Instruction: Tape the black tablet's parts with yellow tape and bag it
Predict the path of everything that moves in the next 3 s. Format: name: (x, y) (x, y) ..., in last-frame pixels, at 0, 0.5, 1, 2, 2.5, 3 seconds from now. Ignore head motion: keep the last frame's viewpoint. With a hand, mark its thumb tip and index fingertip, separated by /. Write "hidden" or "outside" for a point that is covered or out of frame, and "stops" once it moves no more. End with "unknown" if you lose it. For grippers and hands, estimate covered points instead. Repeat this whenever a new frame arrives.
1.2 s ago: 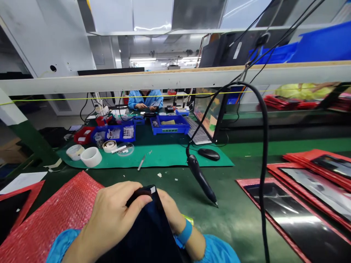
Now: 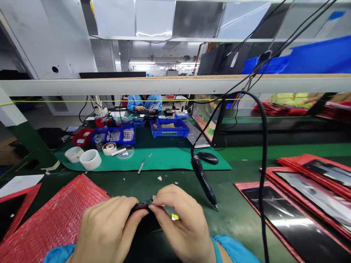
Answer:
left hand: (140, 208)/(138, 210) (140, 207)/(139, 207) (138, 202)/(139, 197) (137, 200)/(139, 194) (135, 202)/(136, 195) (136, 206)/(135, 199)
right hand: (156, 204)/(154, 208) (159, 203)/(157, 210) (157, 204)/(153, 212) (156, 198)/(157, 205) (150, 199)/(148, 189) (151, 203)/(147, 211)

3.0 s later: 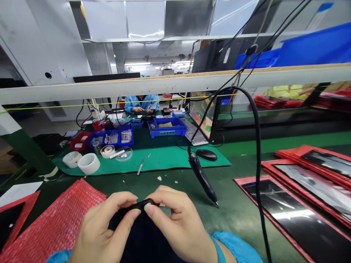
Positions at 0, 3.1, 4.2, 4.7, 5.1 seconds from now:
black tablet: (140, 234) (130, 228) (133, 230) (135, 226) (133, 230)
small yellow tape square with brown back: (158, 202) (158, 202) (151, 193) (152, 193) (152, 220)
left hand: (133, 209)/(132, 202) (138, 214)/(129, 222) (136, 220)/(130, 225) (137, 216)/(129, 225) (134, 220)/(128, 228)
right hand: (147, 205)/(144, 213) (176, 194)/(172, 180) (151, 192)/(145, 190) (152, 197)/(145, 183) (154, 236)/(148, 221)

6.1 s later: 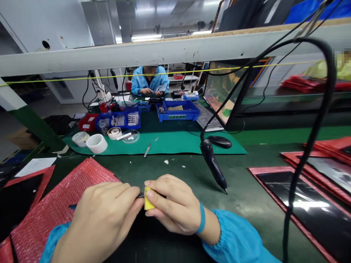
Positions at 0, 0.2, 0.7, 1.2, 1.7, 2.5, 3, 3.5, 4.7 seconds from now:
black tablet: (139, 206) (141, 205) (142, 205) (141, 205) (140, 210) (140, 208) (145, 214) (143, 222) (142, 224)
small yellow tape square with brown back: (149, 199) (156, 191) (151, 194) (148, 190) (145, 191) (161, 168) stops
left hand: (140, 195)/(134, 209) (143, 195)/(137, 202) (141, 195)/(131, 210) (142, 196)/(132, 209) (141, 193)/(132, 210) (133, 186)/(135, 190) (139, 192)/(143, 198) (141, 190)/(145, 192) (140, 190)/(144, 199)
right hand: (152, 214)/(146, 193) (160, 202)/(152, 186) (155, 209)/(149, 188) (155, 204)/(147, 189) (149, 205)/(143, 189) (165, 174)/(155, 164) (168, 201)/(150, 198) (166, 201)/(147, 192) (162, 204)/(141, 185)

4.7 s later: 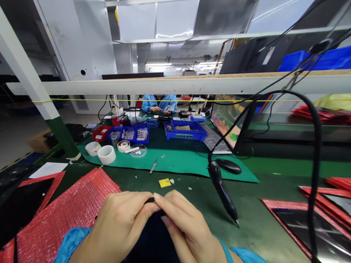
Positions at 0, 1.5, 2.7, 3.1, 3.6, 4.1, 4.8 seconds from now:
black tablet: (152, 235) (156, 244) (154, 253) (153, 261) outside (147, 256) (148, 246)
small yellow tape square with brown back: (165, 183) (164, 175) (163, 224) (162, 220) (155, 222) (156, 211) (162, 217)
left hand: (151, 201)/(153, 212) (152, 219)/(158, 217) (154, 223)/(158, 226) (151, 222)/(147, 246) (144, 222)/(149, 174) (146, 214)/(153, 170) (148, 209)/(152, 169)
right hand: (170, 220)/(154, 196) (164, 172)/(163, 176) (166, 238)/(155, 201) (164, 249)/(149, 205) (156, 245)/(139, 217) (162, 235)/(149, 201) (165, 235)/(159, 201)

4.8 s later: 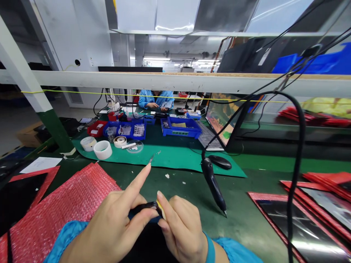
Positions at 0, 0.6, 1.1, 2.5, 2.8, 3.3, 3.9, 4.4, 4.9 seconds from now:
black tablet: (147, 235) (147, 239) (146, 251) (153, 236) (154, 234) (152, 233) stops
small yellow tape square with brown back: (160, 209) (157, 205) (152, 207) (183, 190) stops
left hand: (147, 202)/(152, 164) (148, 204)/(153, 166) (146, 207)/(151, 169) (150, 209)/(158, 188) (151, 209)/(161, 193) (146, 196)/(146, 183) (151, 197)/(146, 183) (147, 201)/(149, 201) (144, 200)/(148, 199)
right hand: (163, 225)/(157, 195) (162, 223)/(156, 187) (153, 221)/(141, 200) (161, 213)/(153, 215) (161, 212)/(155, 218) (162, 202)/(149, 202) (162, 207)/(149, 209) (162, 208)/(147, 208) (164, 205)/(150, 205)

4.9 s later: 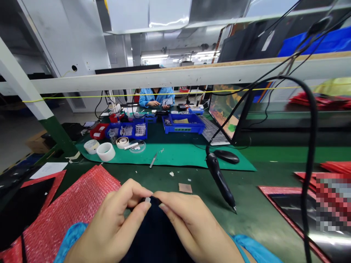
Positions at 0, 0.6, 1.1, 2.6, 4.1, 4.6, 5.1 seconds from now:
black tablet: (154, 234) (152, 223) (154, 229) hidden (161, 241) (161, 240) (165, 246)
left hand: (144, 202)/(149, 201) (147, 200)/(157, 195) (148, 214)/(159, 216) outside/(176, 260) (155, 213)/(162, 214) (158, 213)/(164, 216) (166, 223)/(168, 210)
right hand: (164, 206)/(151, 207) (160, 203)/(152, 206) (162, 220)/(160, 232) outside/(148, 226) (170, 224)/(140, 191) (168, 221)/(140, 194) (160, 214)/(145, 209)

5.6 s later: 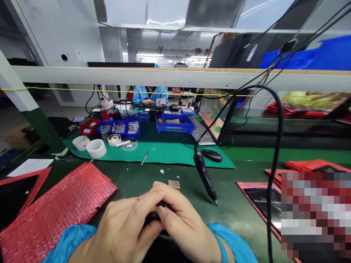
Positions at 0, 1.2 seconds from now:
black tablet: (156, 241) (143, 211)
left hand: (162, 221)/(164, 194) (138, 188)/(149, 180)
right hand: (154, 207)/(147, 215) (148, 186)/(141, 186)

